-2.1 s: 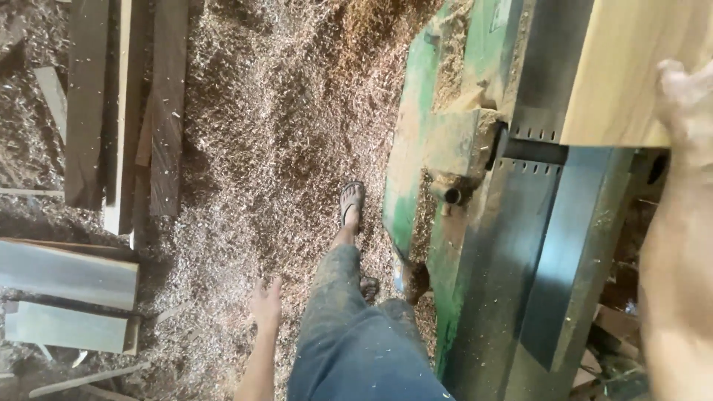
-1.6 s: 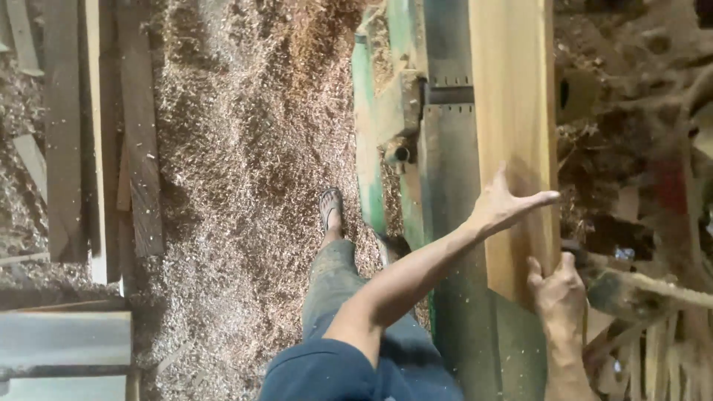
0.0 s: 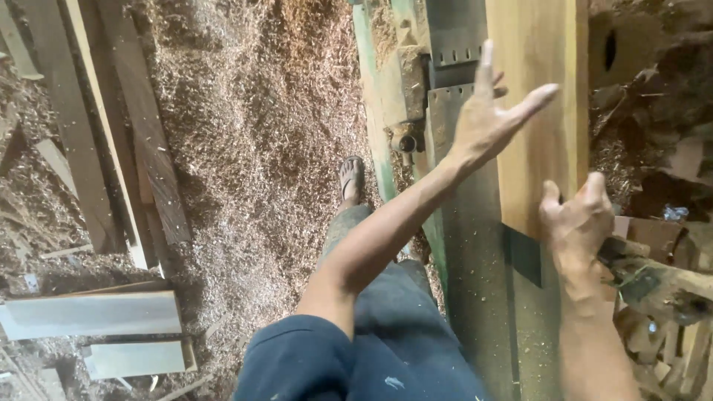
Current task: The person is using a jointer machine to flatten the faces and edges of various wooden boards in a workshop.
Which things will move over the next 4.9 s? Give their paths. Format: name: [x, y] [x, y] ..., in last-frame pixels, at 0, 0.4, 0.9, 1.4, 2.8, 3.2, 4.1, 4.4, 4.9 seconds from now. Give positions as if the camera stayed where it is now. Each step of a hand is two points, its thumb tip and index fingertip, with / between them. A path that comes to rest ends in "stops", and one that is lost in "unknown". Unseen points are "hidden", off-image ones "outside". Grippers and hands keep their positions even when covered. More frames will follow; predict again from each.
short wide tan wooden board: [537, 95] [543, 56] outside [544, 71] [501, 115] [498, 80] outside outside [337, 176]
left hand: [541, 98]/[476, 42] [314, 228]/[288, 227] [298, 246]/[279, 249] [485, 198]/[454, 153] [616, 208]/[535, 145] [603, 57]/[523, 21] [252, 233]/[242, 246] [303, 188]/[312, 175] [266, 292]/[260, 279]
right hand: [549, 184]/[578, 191] [551, 70]/[576, 65] outside [549, 185]/[577, 189] [541, 270]/[566, 271] [545, 170]/[570, 178] outside [486, 12]/[509, 10] [353, 232]/[357, 232]

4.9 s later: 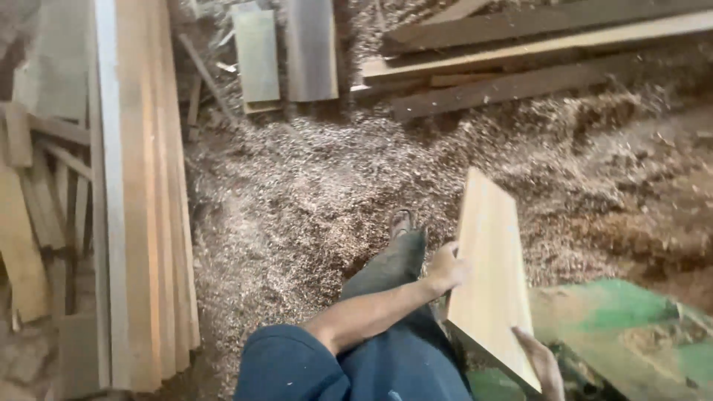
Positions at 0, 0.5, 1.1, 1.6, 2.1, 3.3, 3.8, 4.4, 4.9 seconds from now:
short wide tan wooden board: [490, 273] [338, 174] [313, 10] stops
left hand: [472, 263]/[468, 247] [318, 206]/[317, 201] [261, 72]/[238, 69] [367, 140]/[356, 146] [524, 99]/[513, 102] unknown
right hand: [516, 336]/[504, 332] [359, 201]/[366, 212] [302, 65]/[327, 62] [454, 254]/[449, 262] [580, 204]/[571, 207] outside outside outside outside

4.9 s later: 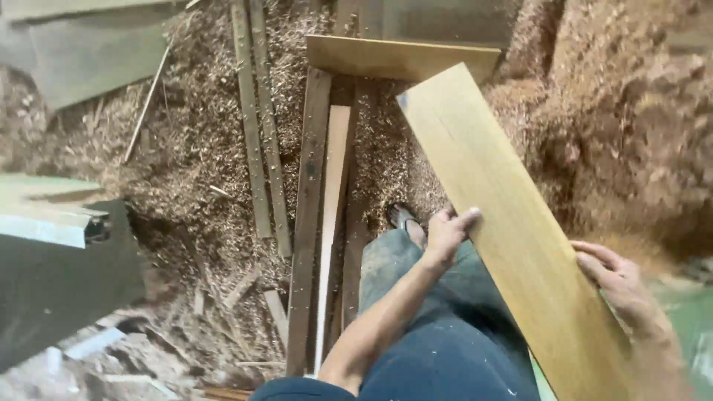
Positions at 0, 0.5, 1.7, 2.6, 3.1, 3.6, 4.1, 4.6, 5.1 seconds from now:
long pale yellow wooden board: [518, 239] [502, 387] outside outside outside outside outside outside outside
left hand: [476, 209]/[474, 203] [478, 349]/[468, 337] outside outside outside outside outside outside outside
right hand: [579, 255]/[571, 247] outside outside outside outside outside outside outside outside

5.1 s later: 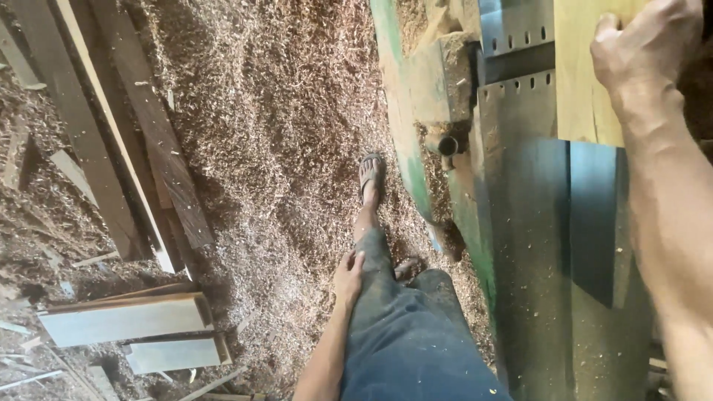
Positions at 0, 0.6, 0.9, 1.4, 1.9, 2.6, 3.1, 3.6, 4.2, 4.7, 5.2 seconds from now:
long pale yellow wooden board: [590, 50] outside [590, 4] [574, 220] [578, 242] [576, 128] [612, 48] outside outside outside outside
left hand: [363, 253]/[357, 249] [350, 227]/[345, 221] [520, 162]/[505, 125] [655, 324]/[586, 257] [662, 356]/[595, 291] [682, 243]/[604, 214] [709, 125]/[617, 119] [661, 30]/[608, 51] outside/[615, 12] outside [347, 179]/[347, 161]
right hand: [621, 17]/[648, 11] outside [595, 94]/[630, 87] [591, 365]/[604, 361] [590, 383]/[610, 380] [590, 227]/[609, 224] unknown

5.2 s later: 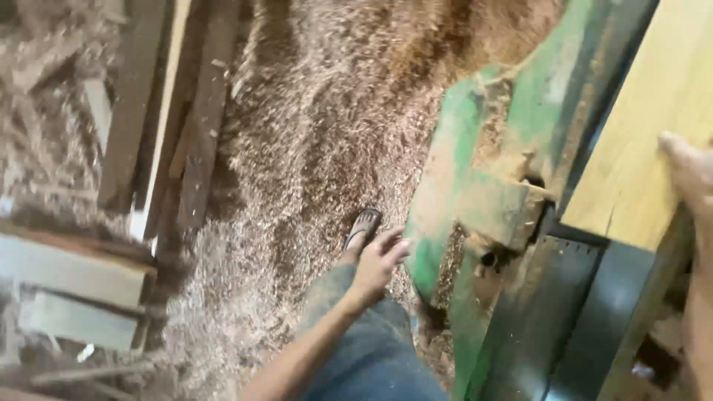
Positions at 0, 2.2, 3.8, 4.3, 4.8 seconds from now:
long pale yellow wooden board: [652, 117] [67, 175] stops
left hand: [415, 242]/[412, 225] [170, 332]/[179, 335] outside outside outside
right hand: [660, 131]/[662, 121] [310, 238]/[312, 246] unknown

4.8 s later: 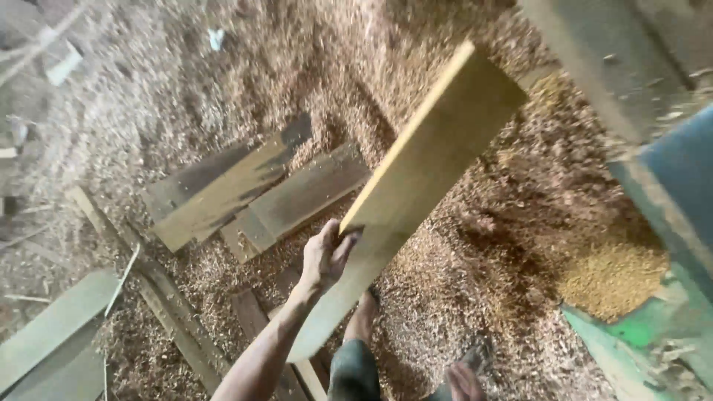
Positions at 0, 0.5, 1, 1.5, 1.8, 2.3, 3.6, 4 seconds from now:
long golden wooden board: [407, 189] outside outside outside outside outside outside outside
left hand: [354, 235]/[349, 236] outside outside outside outside outside outside outside
right hand: [456, 366]/[457, 352] outside outside outside outside outside outside outside

